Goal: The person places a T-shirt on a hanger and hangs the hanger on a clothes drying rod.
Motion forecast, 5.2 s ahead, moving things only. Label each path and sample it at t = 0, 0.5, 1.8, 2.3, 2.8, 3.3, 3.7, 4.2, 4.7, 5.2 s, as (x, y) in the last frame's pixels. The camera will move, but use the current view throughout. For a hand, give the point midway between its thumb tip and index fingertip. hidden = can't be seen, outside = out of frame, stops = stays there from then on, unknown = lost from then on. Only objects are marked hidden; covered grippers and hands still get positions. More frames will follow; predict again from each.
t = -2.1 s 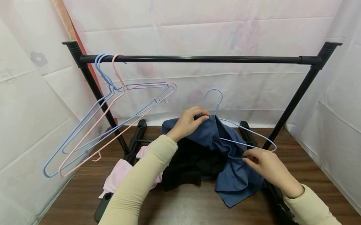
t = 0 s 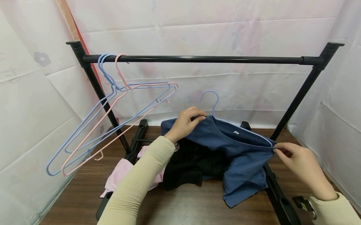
light blue hanger: (214, 121) (216, 122) (215, 116) (215, 116) (215, 116) (215, 117) (215, 116) (216, 113) (218, 114) (219, 113)
right hand: (271, 151) (270, 146) (257, 130) (253, 131) (261, 127) (260, 132) (258, 127) (250, 120) (246, 121) (249, 121)

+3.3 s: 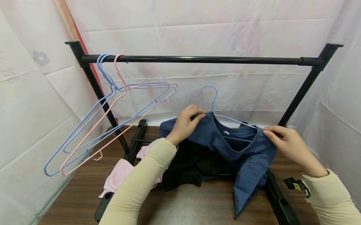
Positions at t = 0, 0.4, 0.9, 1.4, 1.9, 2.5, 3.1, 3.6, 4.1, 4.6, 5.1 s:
dark blue T-shirt: (231, 152) (232, 152) (232, 151) (233, 153) (233, 153) (234, 150) (235, 149) (237, 149) stops
light blue hanger: (214, 117) (215, 116) (215, 113) (217, 114) (219, 113) (224, 110) stops
left hand: (202, 115) (203, 114) (204, 111) (205, 112) (202, 111) (195, 110) (189, 111) stops
right hand: (259, 132) (257, 128) (249, 120) (245, 122) (248, 121) (254, 120) (257, 120) (258, 120) (260, 120) (261, 123) (265, 125)

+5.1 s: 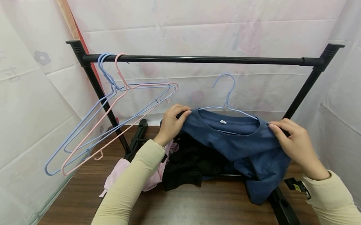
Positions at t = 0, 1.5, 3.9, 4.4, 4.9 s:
dark blue T-shirt: (240, 149) (249, 146) hidden (281, 148) (281, 148)
light blue hanger: (227, 109) (234, 99) hidden (291, 96) (291, 96)
left hand: (187, 111) (186, 107) (157, 155) (157, 158) (158, 161)
right hand: (266, 126) (286, 115) unknown

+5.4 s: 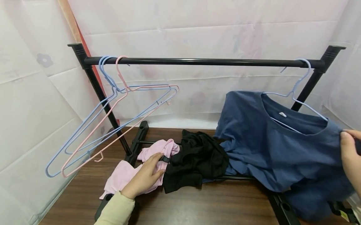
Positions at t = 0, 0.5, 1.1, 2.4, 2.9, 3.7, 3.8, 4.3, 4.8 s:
right hand: (346, 130) (345, 129) (329, 125) (219, 125) (188, 125) (137, 125) (130, 125) (107, 123) (102, 121)

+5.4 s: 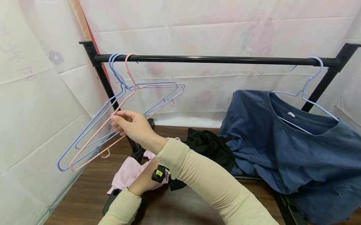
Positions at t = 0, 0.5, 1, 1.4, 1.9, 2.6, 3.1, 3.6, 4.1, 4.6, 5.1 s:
pink hanger: (130, 107) (128, 109) (135, 107) (145, 108) (158, 106) (174, 108) (184, 111) (188, 113) (188, 112) (187, 111) (193, 109)
right hand: (105, 118) (103, 119) (108, 117) (118, 112) (135, 114) (155, 119) (170, 121) (181, 125) (196, 137) (207, 135) (212, 131)

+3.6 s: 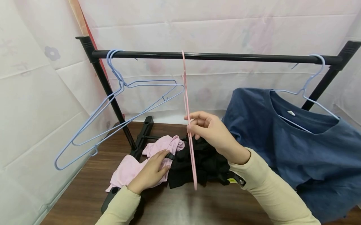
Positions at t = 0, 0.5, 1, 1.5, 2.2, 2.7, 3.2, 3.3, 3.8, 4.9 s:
pink hanger: (188, 111) (188, 110) (187, 109) (193, 107) (206, 101) (216, 99) (222, 101) (223, 102) (235, 112) (246, 131)
left hand: (164, 159) (164, 160) (164, 160) (164, 160) (164, 160) (164, 160) (164, 160) (164, 160) (164, 160) (169, 147)
right hand: (181, 123) (196, 136) (208, 133) (212, 130) (226, 127) (235, 126) (246, 131) (249, 133) (263, 145) (272, 158)

